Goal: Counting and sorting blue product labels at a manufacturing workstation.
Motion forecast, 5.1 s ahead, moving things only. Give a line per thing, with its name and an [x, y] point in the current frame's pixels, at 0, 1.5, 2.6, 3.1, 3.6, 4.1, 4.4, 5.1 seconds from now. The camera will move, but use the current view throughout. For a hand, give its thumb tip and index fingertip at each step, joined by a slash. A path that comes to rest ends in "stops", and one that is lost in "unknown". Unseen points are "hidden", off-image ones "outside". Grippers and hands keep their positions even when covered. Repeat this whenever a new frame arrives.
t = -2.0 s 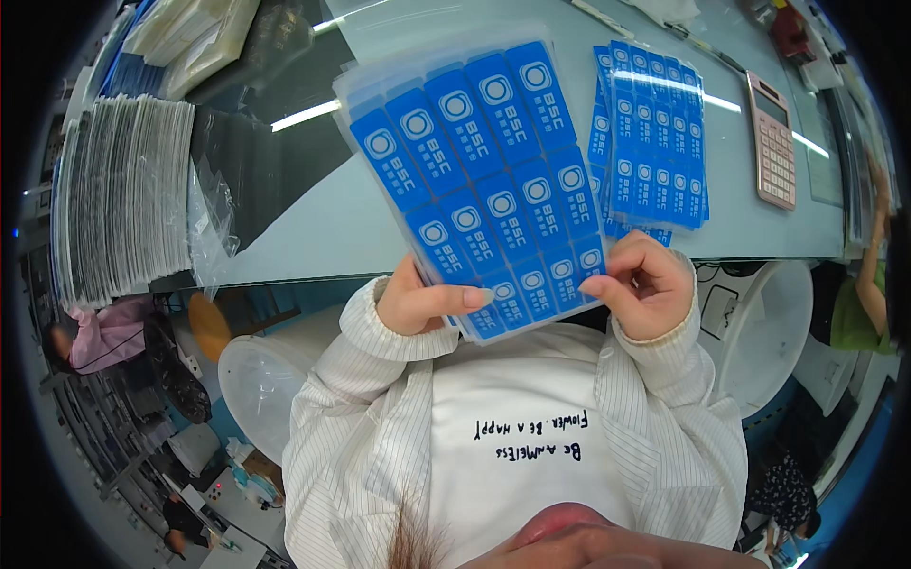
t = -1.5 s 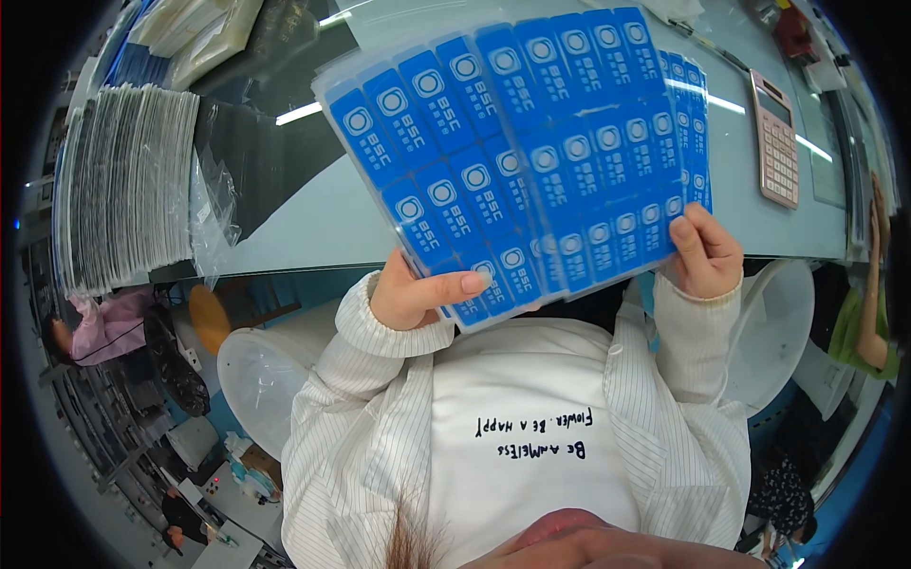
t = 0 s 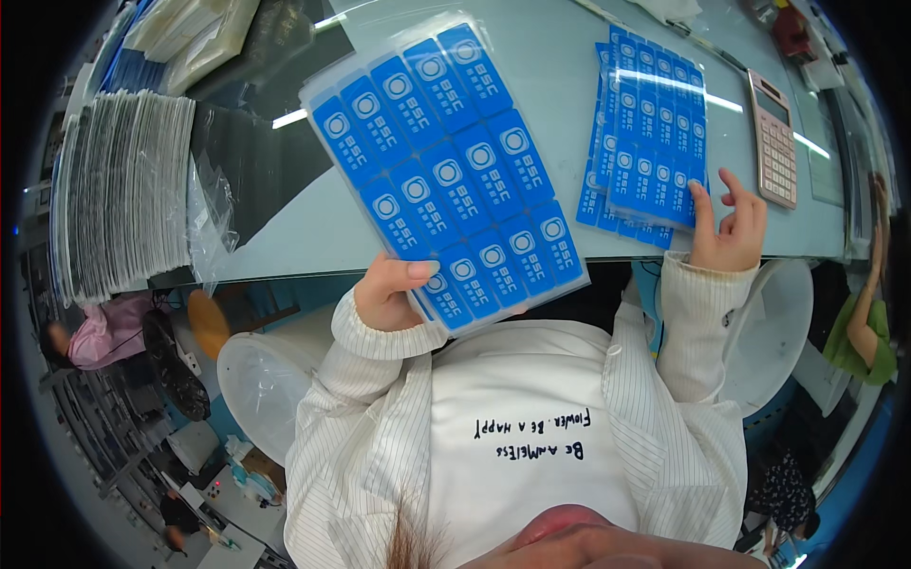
bunch of blue label sheets: [448, 178] [479, 187] [486, 189] [479, 192] [482, 189] [454, 176] [479, 181] [474, 186]
left hand: [426, 271]/[461, 196] [480, 287]/[486, 205] [486, 287]/[491, 200] [483, 297]/[481, 202] [476, 286]/[478, 195] [462, 279]/[458, 188] [479, 291]/[477, 199] [443, 274]/[475, 206]
right hand: [702, 191]/[721, 174] [595, 279]/[606, 269] [604, 278]/[607, 269] [611, 275]/[602, 255] [629, 271]/[621, 224] [702, 189]/[724, 167] [600, 290]/[610, 251] [682, 217]/[710, 193]

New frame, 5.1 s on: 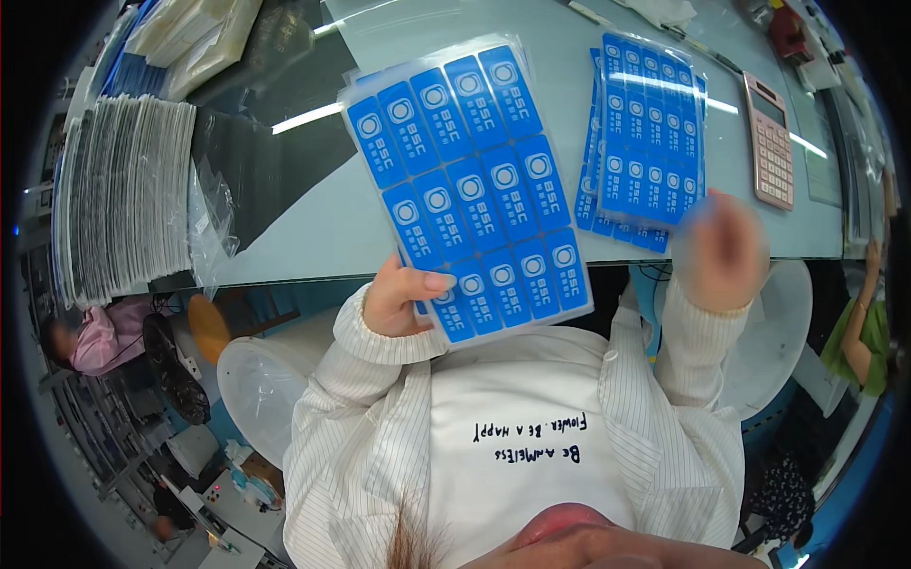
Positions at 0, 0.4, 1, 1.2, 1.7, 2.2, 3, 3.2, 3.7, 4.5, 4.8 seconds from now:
bunch of blue label sheets: [473, 192] [487, 199] [483, 202] [478, 201] [431, 185] [448, 181] [458, 194] [469, 201] [485, 189] [443, 196] [459, 181]
blue BSC label sheet: [477, 192] [499, 201] [501, 205] [504, 204] [522, 206] [666, 144] hidden hidden hidden hidden hidden
blue BSC label sheet: hidden hidden hidden hidden hidden [451, 181] [513, 199] [601, 174] [661, 139] hidden hidden
blue BSC label sheet: hidden hidden hidden hidden hidden hidden hidden hidden [495, 193] [576, 180] [671, 139]
left hand: [443, 279]/[474, 211] [482, 298]/[490, 217] [463, 291]/[471, 213] [465, 289]/[471, 211] [444, 280]/[451, 204] [432, 273]/[434, 195] [470, 291]/[479, 208] [468, 294]/[476, 210] [476, 291]/[481, 207] [463, 292]/[465, 209] [457, 286]/[459, 198]
right hand: [678, 221]/[706, 196] [600, 284]/[601, 287] [604, 284]/[585, 284] [608, 281]/[588, 275] [636, 269]/[618, 251] [705, 210]/[711, 189] [617, 286]/[611, 282] [691, 251]/[680, 241] [686, 229]/[720, 200] [685, 251]/[682, 227] [712, 207]/[717, 190]

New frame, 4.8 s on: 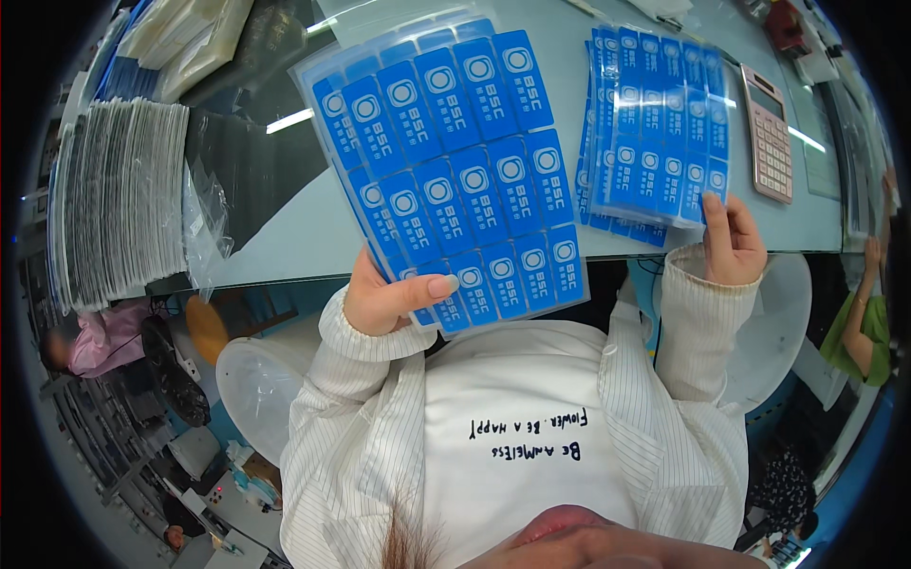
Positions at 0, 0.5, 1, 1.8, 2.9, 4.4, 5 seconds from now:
bunch of blue label sheets: [448, 178] [478, 186] [449, 175] [499, 194] [484, 189] [493, 184] [463, 170]
blue BSC label sheet: [467, 178] [499, 195] [662, 125] [660, 128] hidden hidden hidden
blue BSC label sheet: hidden hidden hidden hidden hidden [539, 190] [660, 126]
left hand: [449, 284]/[449, 195] [474, 297]/[477, 207] [461, 291]/[478, 196] [472, 285]/[492, 219] [473, 274]/[488, 214] [480, 270]/[493, 210] [443, 264]/[450, 199]
right hand: [708, 199]/[713, 182] [620, 271]/[640, 229] [696, 225]/[704, 204] [591, 287]/[597, 281] [631, 258]/[659, 224] [603, 291]/[614, 286] [709, 192]/[736, 177]

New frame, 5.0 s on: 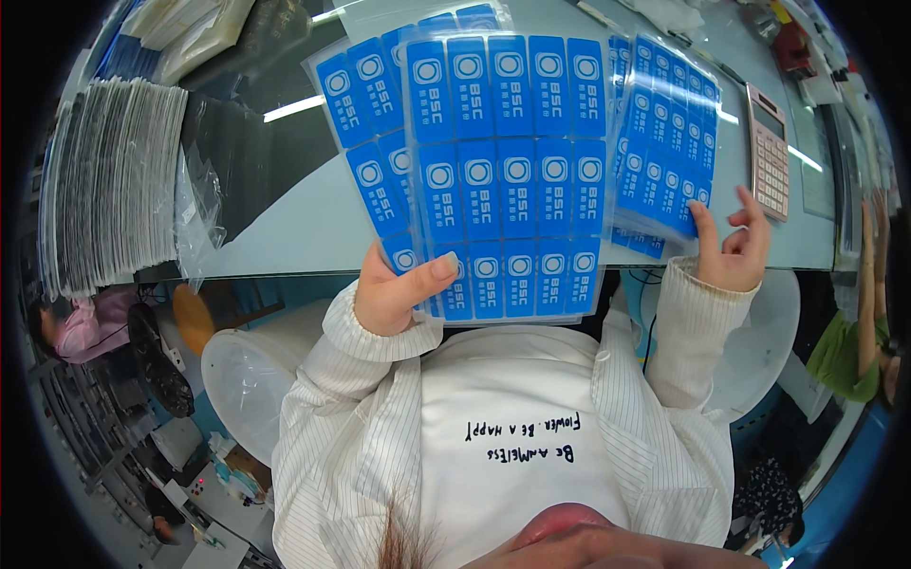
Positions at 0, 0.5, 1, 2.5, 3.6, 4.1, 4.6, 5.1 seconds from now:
bunch of blue label sheets: [470, 171] [440, 171] [471, 169] [457, 153] [482, 175] [453, 182] [483, 170] [455, 164]
blue BSC label sheet: [510, 178] [547, 185] [667, 136] hidden hidden hidden hidden hidden
blue BSC label sheet: hidden hidden hidden hidden [484, 176] [521, 183] [661, 135] hidden
blue BSC label sheet: hidden hidden hidden hidden hidden hidden [497, 175] [624, 156]
left hand: [445, 266]/[453, 199] [455, 269]/[462, 202] [453, 269]/[461, 202] [432, 250]/[434, 188] [440, 247]/[476, 214] [432, 247]/[468, 209] [455, 244]/[477, 201] [443, 234]/[475, 201]
right hand: [710, 208]/[738, 196] [628, 278]/[633, 254] [694, 212]/[733, 201] [704, 205]/[718, 186] [614, 279]/[642, 250] [616, 282]/[613, 272] [694, 220]/[729, 202] [669, 256]/[685, 233]

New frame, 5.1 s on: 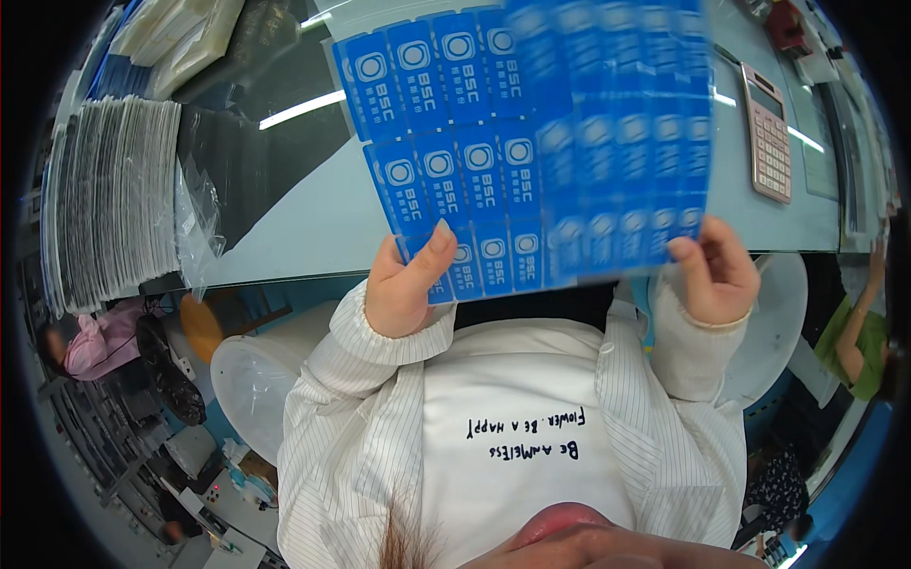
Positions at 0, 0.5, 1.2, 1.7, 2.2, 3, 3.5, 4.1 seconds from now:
bunch of blue label sheets: [448, 159] [506, 168] [537, 145] [635, 101] hidden hidden hidden hidden
blue BSC label sheet: [619, 142] [665, 120] hidden hidden hidden hidden hidden hidden
blue BSC label sheet: hidden [520, 172] [659, 126] hidden hidden hidden hidden hidden
left hand: [439, 231]/[471, 196] [472, 239]/[501, 206] [503, 225]/[514, 184] [613, 162]/[581, 87] [651, 152]/[601, 73] [639, 147]/[586, 77] [645, 142]/[590, 75] unknown
right hand: [671, 242]/[686, 218] [610, 282]/[635, 238] [724, 209]/[735, 210] [741, 191]/[807, 192] [740, 183]/[805, 177] [796, 266]/[778, 225] [786, 238]/[773, 221] [775, 220]/[770, 199]

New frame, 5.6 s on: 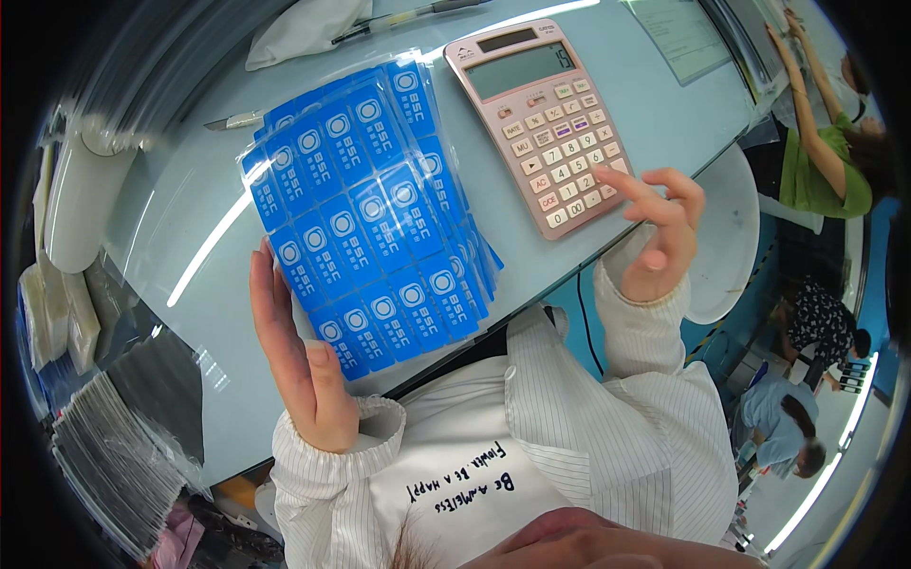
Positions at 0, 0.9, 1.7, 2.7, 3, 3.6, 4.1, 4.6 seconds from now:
pile of blue label sheets: [367, 218] [367, 218] [367, 218] [404, 180] [422, 232] [400, 261] [302, 310] [279, 301]
pink calculator: [539, 128] [539, 128] [604, 83] stops
right hand: [640, 255]/[630, 211] [596, 252]/[650, 202] [601, 150]/[681, 101] [444, 388]/[423, 348] [460, 328]/[422, 306] [480, 362]/[472, 248] [405, 343]/[347, 236] [351, 321]/[328, 174]

